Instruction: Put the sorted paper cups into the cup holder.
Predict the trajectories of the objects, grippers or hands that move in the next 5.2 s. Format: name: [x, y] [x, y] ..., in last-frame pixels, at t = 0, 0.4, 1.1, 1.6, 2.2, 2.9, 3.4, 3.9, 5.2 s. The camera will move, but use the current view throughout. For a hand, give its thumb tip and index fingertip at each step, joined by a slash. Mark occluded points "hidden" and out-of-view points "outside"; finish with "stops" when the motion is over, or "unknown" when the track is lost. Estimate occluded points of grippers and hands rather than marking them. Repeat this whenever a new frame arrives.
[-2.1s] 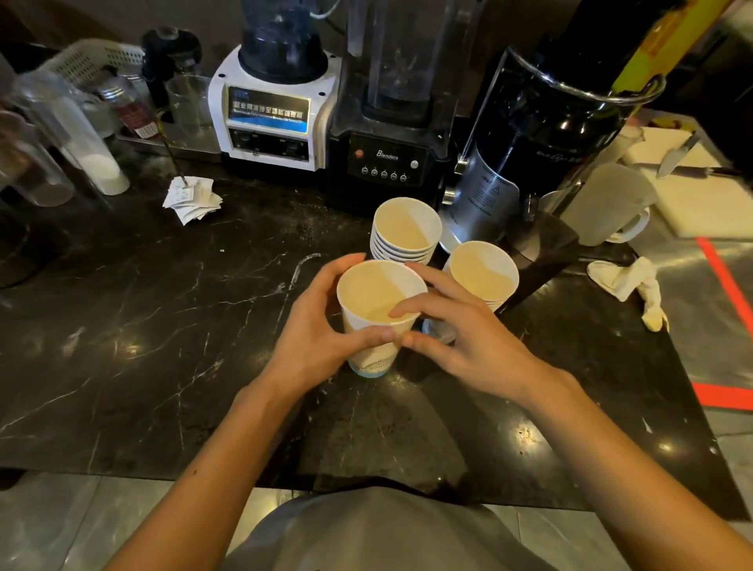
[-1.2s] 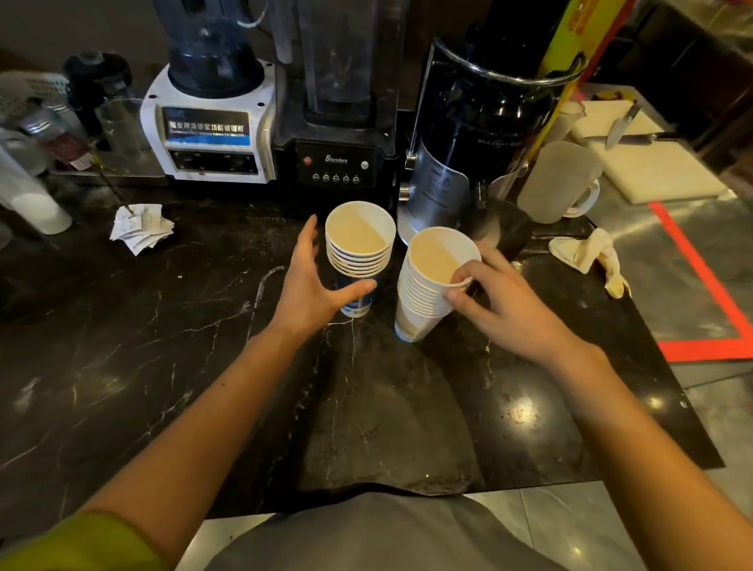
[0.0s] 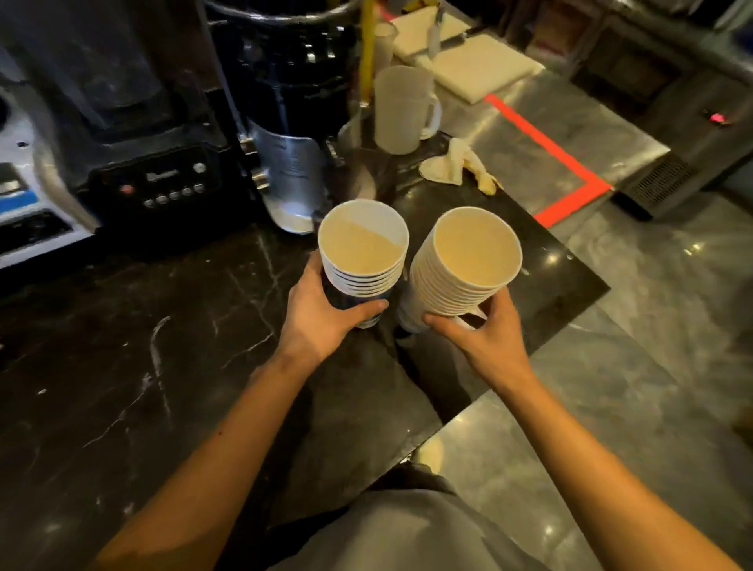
stack of blue paper cups: [362, 261] [655, 255] outside outside outside outside outside outside outside
stack of white paper cups: [459, 271] [746, 304] outside outside outside outside outside outside outside
left hand: [390, 307]/[346, 244] [593, 310]/[572, 241] outside outside outside outside outside outside outside
right hand: [433, 317]/[475, 266] [639, 338]/[695, 304] outside outside outside outside outside outside outside

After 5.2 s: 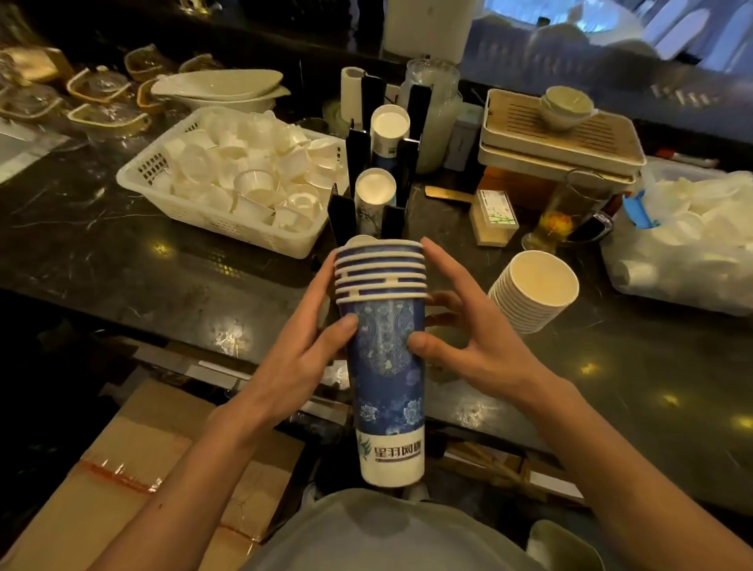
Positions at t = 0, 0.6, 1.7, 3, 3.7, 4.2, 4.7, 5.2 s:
stack of blue paper cups: [385, 359] [360, 267] stops
stack of white paper cups: [529, 294] [529, 294] [529, 294] [529, 294] [540, 293] [549, 228] [428, 189] [393, 153]
left hand: [354, 312]/[339, 250] [332, 203]/[340, 239] [339, 258]/[349, 262] [516, 256]/[506, 217] [544, 278]/[530, 265] [551, 208]/[508, 145] [419, 113]/[394, 96] [369, 128]/[379, 135]
right hand: [407, 331]/[419, 246] [385, 217]/[364, 252] [385, 259]/[379, 283] [541, 265]/[578, 214] [530, 329]/[549, 275] [556, 229]/[577, 172] [459, 139]/[441, 128] [414, 135]/[400, 153]

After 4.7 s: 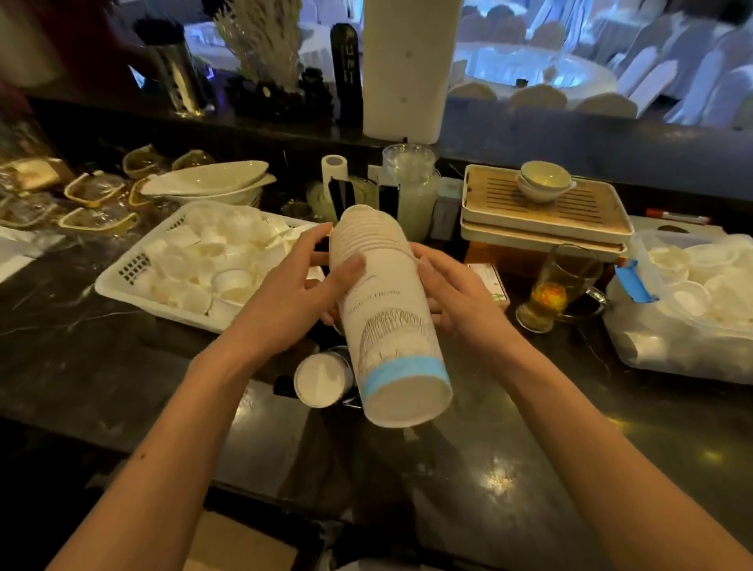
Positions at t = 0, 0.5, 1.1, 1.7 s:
stack of white paper cups: [386, 316] [354, 267] [354, 269] [350, 289]
left hand: [362, 252]/[347, 218] [329, 242]/[339, 250] [337, 254]/[347, 264] [346, 280]/[351, 301]
right hand: [415, 262]/[401, 241] [375, 248]/[365, 261] [378, 249]/[373, 282] [376, 275]/[372, 305]

